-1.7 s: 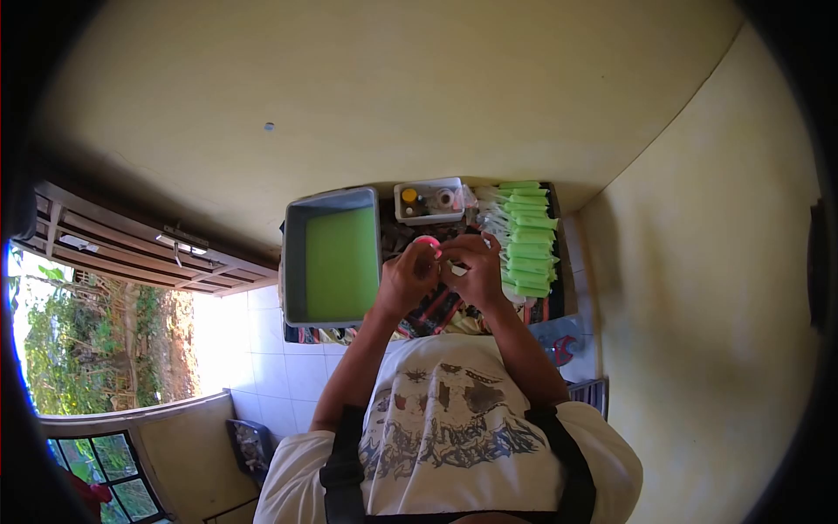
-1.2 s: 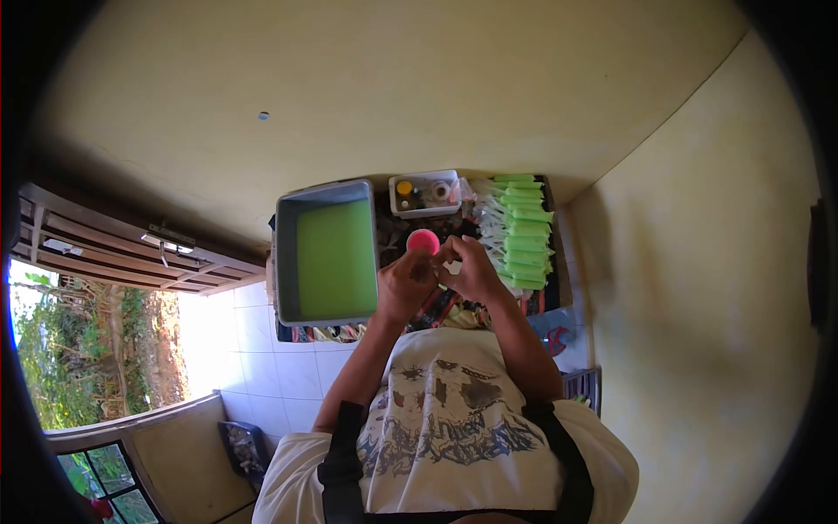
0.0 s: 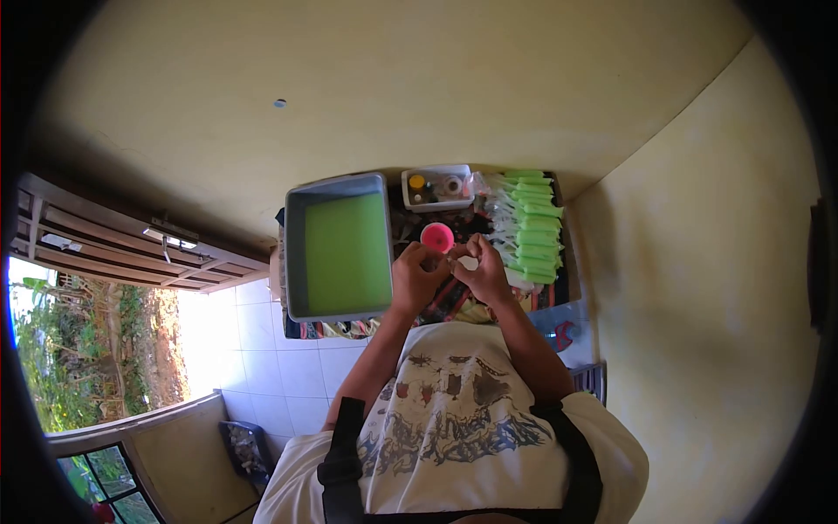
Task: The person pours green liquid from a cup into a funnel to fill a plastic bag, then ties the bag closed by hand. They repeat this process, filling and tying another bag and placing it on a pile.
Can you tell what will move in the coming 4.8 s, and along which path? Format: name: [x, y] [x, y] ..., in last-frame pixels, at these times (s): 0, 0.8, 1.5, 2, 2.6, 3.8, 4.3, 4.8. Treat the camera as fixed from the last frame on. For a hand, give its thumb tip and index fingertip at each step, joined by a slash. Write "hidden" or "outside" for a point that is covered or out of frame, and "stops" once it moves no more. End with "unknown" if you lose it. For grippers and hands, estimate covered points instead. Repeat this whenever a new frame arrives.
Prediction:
narrow clear plastic bag: [449, 259] [469, 246] [459, 250] [460, 271] [512, 262] hidden hidden hidden
narrow clear plastic bag: hidden hidden hidden hidden hidden [465, 260] [474, 256] [417, 253]
left hand: [443, 261]/[440, 259] [460, 246]/[461, 247] [451, 246]/[449, 240] [457, 265]/[458, 260] [505, 238]/[501, 239] [418, 264]/[420, 259] [420, 264]/[424, 257] [410, 240]/[406, 235]
right hand: [449, 263]/[472, 257] [476, 247]/[474, 238] [462, 237]/[462, 233] [474, 246]/[471, 246] [511, 256]/[512, 239] [467, 263]/[470, 263] [478, 254]/[481, 250] [439, 226]/[437, 209]

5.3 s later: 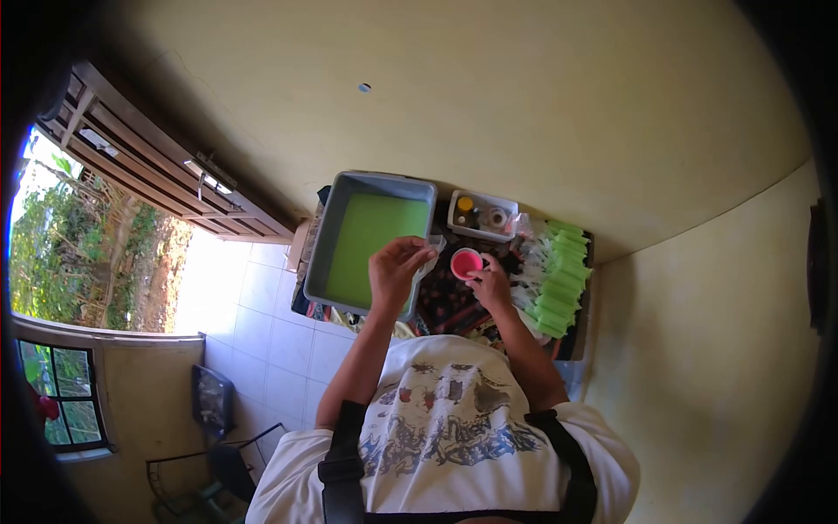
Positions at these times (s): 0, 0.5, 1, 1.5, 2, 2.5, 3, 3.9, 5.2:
pink plastic funnel: [466, 263] [483, 210] [429, 225] [392, 248] [362, 262] [311, 275] [290, 275] [342, 251] [463, 215]
translucent plastic cup: hidden [458, 268] [458, 268] [455, 269] [453, 269] [458, 255] [388, 226] [410, 233] [496, 194]
narrow clear plastic bag: [424, 263] [434, 232] [408, 255] [377, 271] [352, 285] [331, 296] [307, 293] hidden [460, 253]
left hand: [428, 250]/[424, 245] [427, 239]/[419, 228] [415, 254]/[409, 241] [389, 264]/[370, 237] [368, 279]/[349, 255] [325, 291]/[295, 270] [303, 292]/[272, 271] [349, 269]/[326, 239] [461, 237]/[448, 191]
right hand: [471, 283]/[470, 272] [495, 235]/[502, 219] [439, 254]/[446, 239] [392, 273]/[395, 265] [434, 275]/[450, 242] [444, 264]/[474, 236] [394, 232]/[378, 206] [398, 256]/[430, 203] [508, 224]/[506, 157]

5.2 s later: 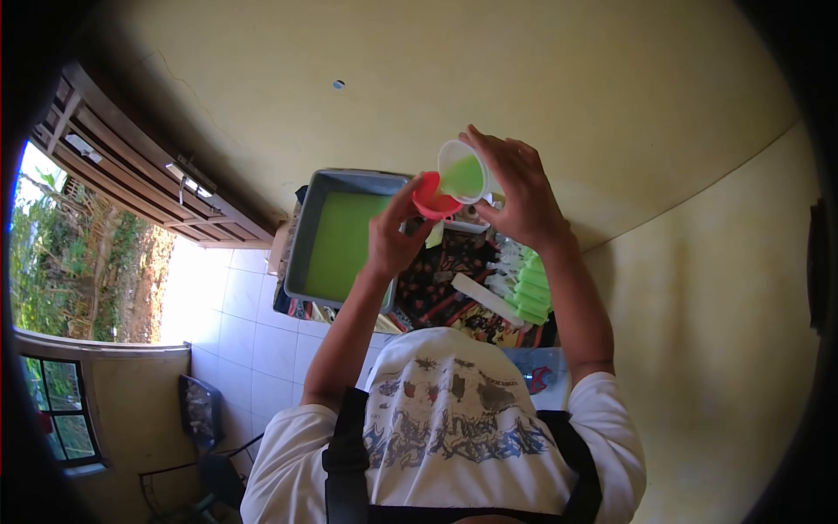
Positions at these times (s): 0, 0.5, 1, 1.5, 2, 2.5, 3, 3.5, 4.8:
pink plastic funnel: [435, 198] [434, 194] [433, 193] [429, 192] [409, 214] [434, 231] [449, 253] stops
translucent plastic cup: [463, 172] [465, 169] [461, 169] [484, 166] [448, 255] [452, 251] hidden hidden hidden
narrow clear plastic bag: [433, 234] [433, 233] [431, 234] [428, 235] [409, 251] [421, 264] [418, 265] [431, 267] [507, 277]
left hand: [434, 219]/[419, 175] [435, 215]/[422, 171] [433, 214]/[420, 170] [428, 216]/[410, 172] [411, 237]/[386, 193] [426, 256]/[407, 212] [420, 258]/[413, 231] [430, 262]/[429, 238] [498, 277]/[508, 283]
right hand: [477, 200]/[470, 133] [477, 198]/[468, 130] [474, 199]/[464, 129] [473, 190]/[513, 126] [440, 269]/[463, 233] [424, 251]/[457, 193] [443, 258]/[462, 228] [437, 254]/[434, 246] [516, 278]/[514, 275]

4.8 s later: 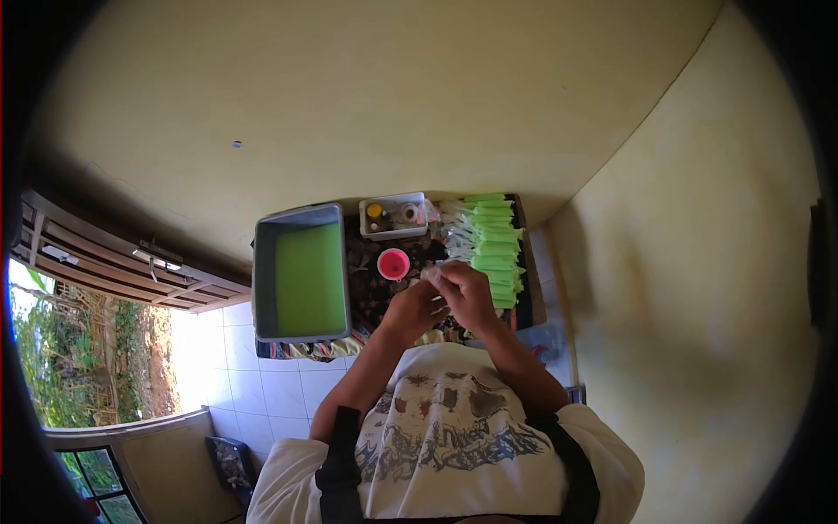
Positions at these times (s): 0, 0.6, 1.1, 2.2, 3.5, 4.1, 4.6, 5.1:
narrow clear plastic bag: [432, 276] [456, 269] [449, 306] [401, 288] [364, 289] [402, 299] [464, 288] [490, 266]
left hand: [428, 277]/[440, 281] [454, 294]/[450, 298] [440, 293]/[433, 291] [393, 291]/[394, 277] [359, 279]/[342, 279] [395, 287]/[395, 281] [454, 290]/[458, 283] [484, 281]/[486, 276]
right hand: [435, 277]/[433, 273] [456, 269]/[455, 267] [442, 295]/[440, 281] [408, 291]/[406, 283] [370, 277]/[374, 273] [399, 274]/[400, 272] [458, 281]/[461, 256] [485, 266]/[488, 258]

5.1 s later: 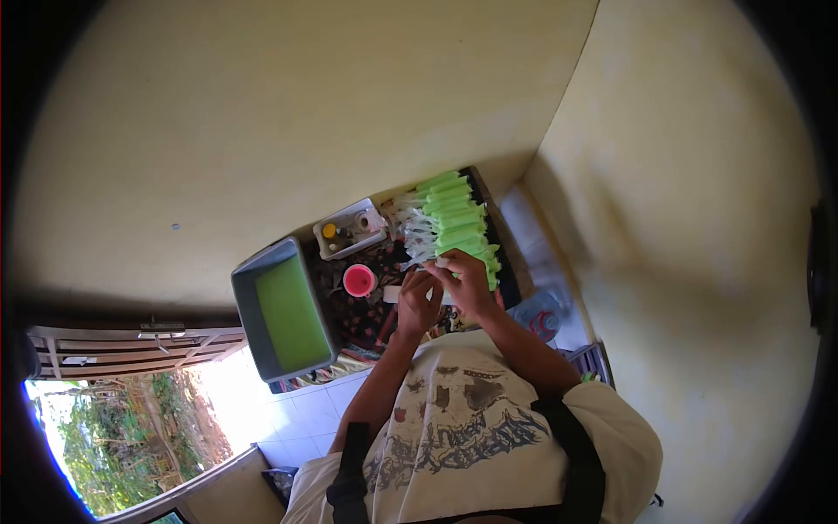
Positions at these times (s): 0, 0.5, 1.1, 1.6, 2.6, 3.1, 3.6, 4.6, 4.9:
pink plastic funnel: [359, 280] [359, 280] [359, 280] [359, 280] [359, 280] [358, 280] [343, 273] [298, 308] [297, 307]
narrow clear plastic bag: [439, 267] [448, 231] hidden hidden hidden hidden hidden hidden hidden
narrow clear plastic bag: hidden hidden [391, 296] [390, 296] [321, 340] [326, 342] [315, 335] [304, 347] [304, 345]
left hand: [438, 284]/[439, 278] [412, 258]/[409, 249] [352, 300]/[352, 292] [326, 322]/[330, 315] [315, 321]/[308, 310] [316, 331]/[314, 328] [311, 334]/[306, 331] [303, 336]/[297, 330] [304, 336]/[297, 331]
right hand: [430, 271]/[431, 261] [458, 236]/[451, 222] [403, 304]/[397, 291] [397, 301]/[399, 300] [324, 324]/[325, 313] [354, 302]/[350, 289] [341, 295]/[339, 289] [293, 335]/[279, 329] [291, 336]/[278, 329]

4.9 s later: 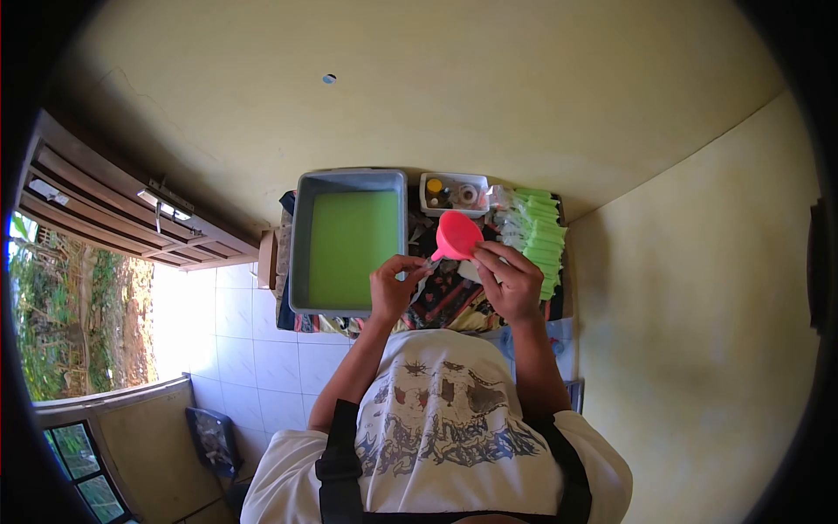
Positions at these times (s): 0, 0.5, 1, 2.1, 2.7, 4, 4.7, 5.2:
pink plastic funnel: [457, 237] [460, 243] [454, 249] [315, 253] [301, 257] [478, 226] [466, 220] [460, 211]
translucent plastic cup: hidden hidden hidden [365, 224] [346, 248] [529, 213] [524, 203] [518, 197]
narrow clear plastic bag: [422, 282] [451, 273] hidden hidden hidden [477, 253] [478, 255] [473, 249]
left hand: [427, 272]/[421, 263] [456, 271]/[443, 253] [466, 271]/[461, 245] [325, 267]/[287, 243] [312, 271]/[269, 250] [487, 251]/[489, 211] [480, 241]/[474, 199] [478, 237]/[470, 190]
right hand: [479, 262]/[476, 248] [488, 265]/[483, 256] [489, 267]/[485, 261] [373, 237]/[365, 206] [353, 265]/[348, 230] [541, 234]/[538, 190] [528, 226]/[537, 179] [525, 221]/[530, 173]

